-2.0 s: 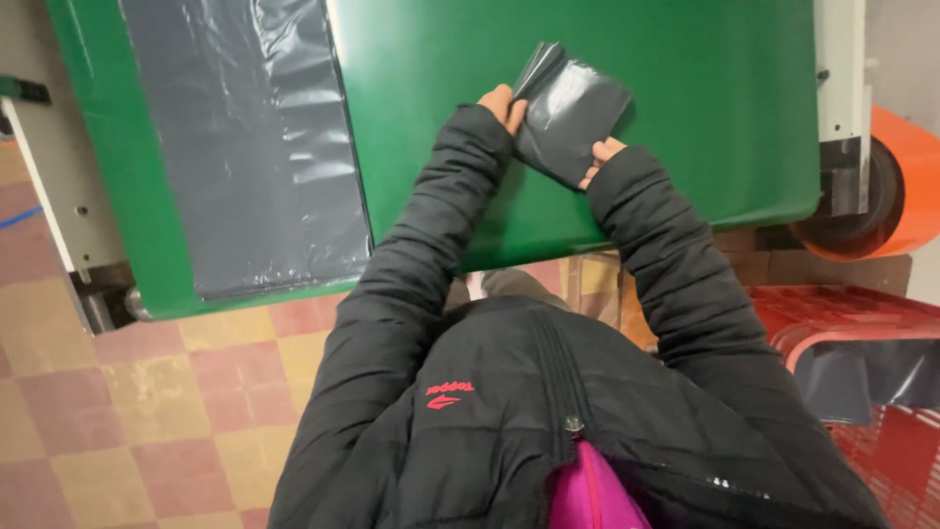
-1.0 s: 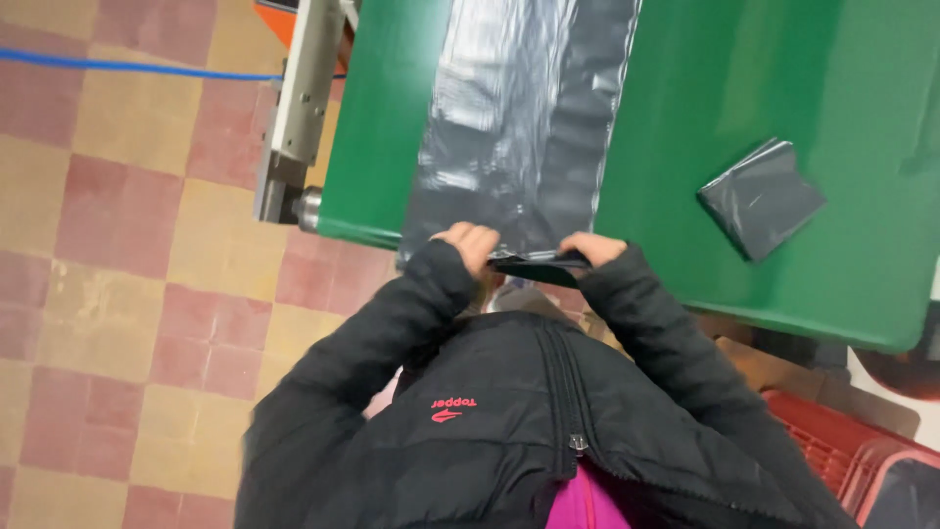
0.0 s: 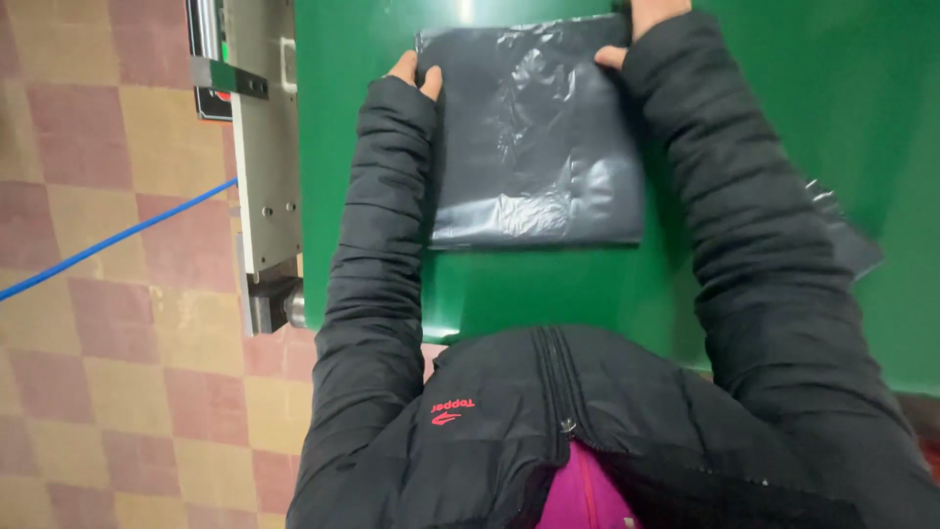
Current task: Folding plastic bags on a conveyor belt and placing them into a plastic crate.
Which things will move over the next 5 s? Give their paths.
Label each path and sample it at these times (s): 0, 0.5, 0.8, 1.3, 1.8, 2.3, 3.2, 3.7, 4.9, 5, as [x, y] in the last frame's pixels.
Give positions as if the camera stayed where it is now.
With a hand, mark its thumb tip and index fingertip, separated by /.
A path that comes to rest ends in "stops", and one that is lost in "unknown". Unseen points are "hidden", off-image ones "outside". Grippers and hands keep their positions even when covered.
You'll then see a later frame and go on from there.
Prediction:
dark gray plastic bag: [844, 238] [844, 238] [844, 238] [844, 238] [844, 238] [844, 238] [732, 119] [935, 262] hidden hidden
dark gray plastic bag: [535, 135] [533, 134] [490, 194] [503, 213] [545, 183] [605, 172] [710, 119] [892, 248] outside outside
left hand: [436, 73]/[411, 56] [422, 92]/[480, 93] [347, 173]/[401, 154] [452, 274]/[445, 269] [487, 147]/[483, 171] [556, 159]/[557, 144] [671, 98]/[648, 66] [822, 225]/[872, 216] outside outside

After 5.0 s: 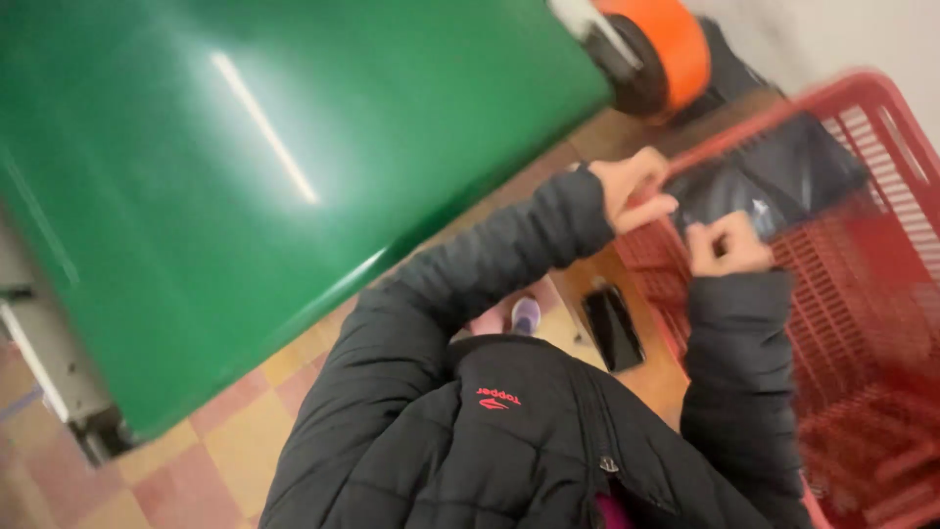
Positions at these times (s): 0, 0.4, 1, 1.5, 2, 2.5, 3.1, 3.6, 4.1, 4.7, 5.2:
dark gray plastic bag: hidden hidden outside outside [359, 43] [379, 136] [412, 145] [388, 118] [376, 96] [324, 20] [398, 51]
left hand: [670, 209]/[658, 177] [433, 242]/[424, 251] [403, 248]/[389, 226] [411, 247]/[422, 202] [421, 238]/[427, 200] [414, 282]/[421, 272] [341, 84]/[336, 72] [342, 74]/[330, 63] [335, 103]/[385, 113] [364, 182]/[352, 142] [421, 149]/[425, 162]
right hand: [694, 223]/[708, 242] [522, 190]/[534, 178] [579, 120]/[622, 113] [520, 148]/[586, 151] unknown

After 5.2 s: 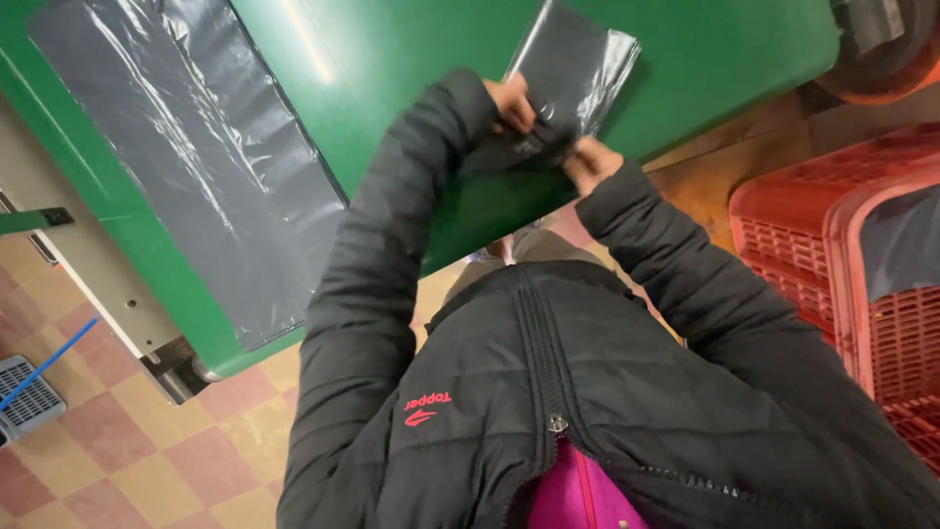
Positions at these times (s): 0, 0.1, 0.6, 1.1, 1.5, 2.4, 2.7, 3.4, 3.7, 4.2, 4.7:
dark gray plastic bag: [566, 81] [563, 83] [162, 363] [162, 363] [162, 363] [162, 363] [162, 363] [162, 363] [162, 363] [162, 363] hidden
dark gray plastic bag: [198, 154] [198, 154] [198, 154] [286, 188] [277, 193] [331, 168] [313, 168] [294, 199] [362, 199] [378, 158] [480, 105]
left hand: [523, 121]/[527, 132] [500, 64]/[510, 105] [473, 170]/[444, 148] [406, 297]/[386, 276] [338, 332]/[329, 323] [215, 112]/[200, 106] [208, 165]/[272, 151] [273, 277]/[265, 267] [325, 208]/[342, 214] [332, 161]/[309, 150] [436, 74]/[437, 51]
right hand: [565, 148]/[554, 135] [589, 127]/[582, 109] [610, 152]/[624, 144] [425, 306]/[387, 270] [428, 279]/[412, 270] [346, 83]/[342, 37] unknown

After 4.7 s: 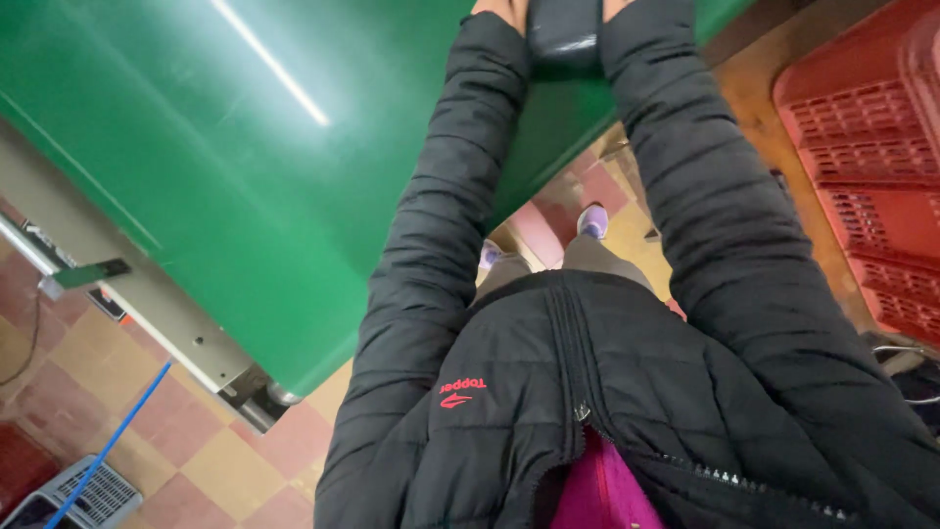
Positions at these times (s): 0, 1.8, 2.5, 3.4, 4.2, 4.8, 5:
dark gray plastic bag: [564, 32] [926, 271] hidden hidden hidden hidden hidden
dark gray plastic bag: hidden hidden hidden [765, 242] [816, 261] [922, 344] [714, 196]
left hand: [516, 5]/outside [615, 259]/[610, 240] [601, 250]/[581, 221] [589, 253]/[602, 242] [712, 338]/[732, 336] [607, 210]/[600, 200] [540, 103]/[528, 91]

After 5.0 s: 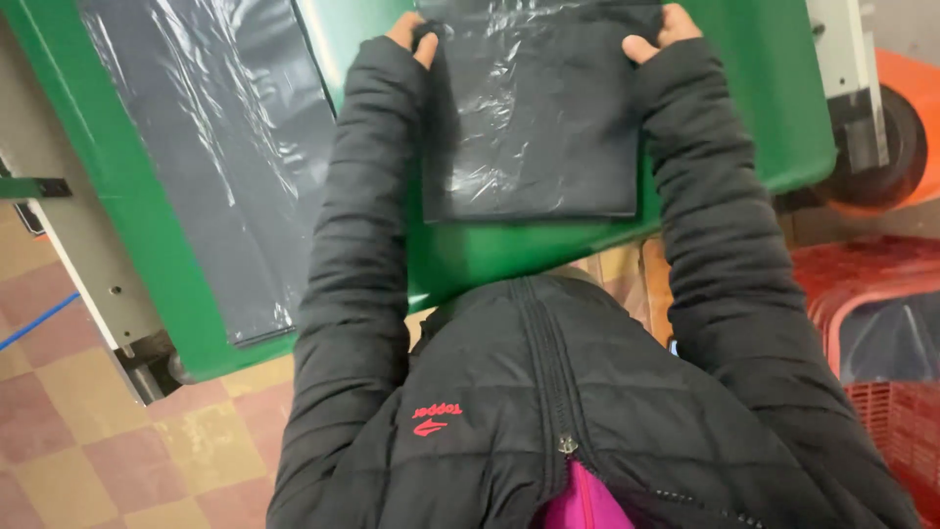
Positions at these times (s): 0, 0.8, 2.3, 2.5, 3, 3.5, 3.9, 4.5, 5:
dark gray plastic bag: [532, 112] [531, 82] [570, 149] [586, 173] [577, 324] stops
dark gray plastic bag: [213, 154] [213, 154] [213, 154] [213, 154] [213, 154] [399, 152] [458, 163] [482, 158] [463, 149]
left hand: [434, 41]/[425, 25] [498, 79]/[493, 60] [532, 107]/[526, 127] [538, 128]/[520, 126] [428, 295]/[375, 253] [462, 293]/[454, 273] [389, 348]/[389, 337] [341, 112]/[332, 107] [342, 149]/[393, 137]
right hand: [629, 46]/[635, 10] [591, 21]/outside [604, 153]/[587, 147] [613, 151]/[597, 145] [531, 236]/[532, 213] [476, 288]/[454, 256] [552, 284]/[547, 268] [512, 71]/[525, 30] [479, 116]/[475, 101]

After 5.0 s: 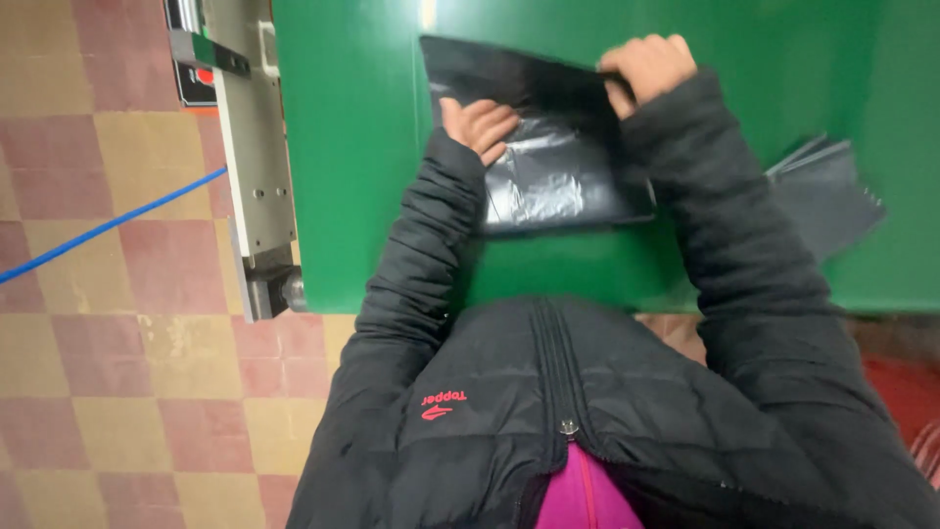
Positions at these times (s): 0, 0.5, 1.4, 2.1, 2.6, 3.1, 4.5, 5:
dark gray plastic bag: [825, 195] [825, 195] [825, 195] [869, 150] [891, 127] outside hidden hidden
dark gray plastic bag: [543, 140] [519, 199] [603, 168] [723, 107] [710, 122] [928, 274] outside outside
dark gray plastic bag: hidden hidden hidden hidden hidden hidden [691, 128] [664, 149]
left hand: [458, 103]/[502, 105] [431, 222]/[403, 187] [570, 165]/[550, 155] [696, 72]/[673, 55] [678, 104]/[664, 79] [905, 269]/outside [637, 264]/[643, 231] [661, 294]/[662, 281]
right hand: [613, 90]/[616, 74] [592, 226]/[584, 219] [615, 196]/[608, 194] [757, 103]/[810, 90] [730, 126]/[796, 94] [931, 281]/outside outside [790, 258]/[786, 235]

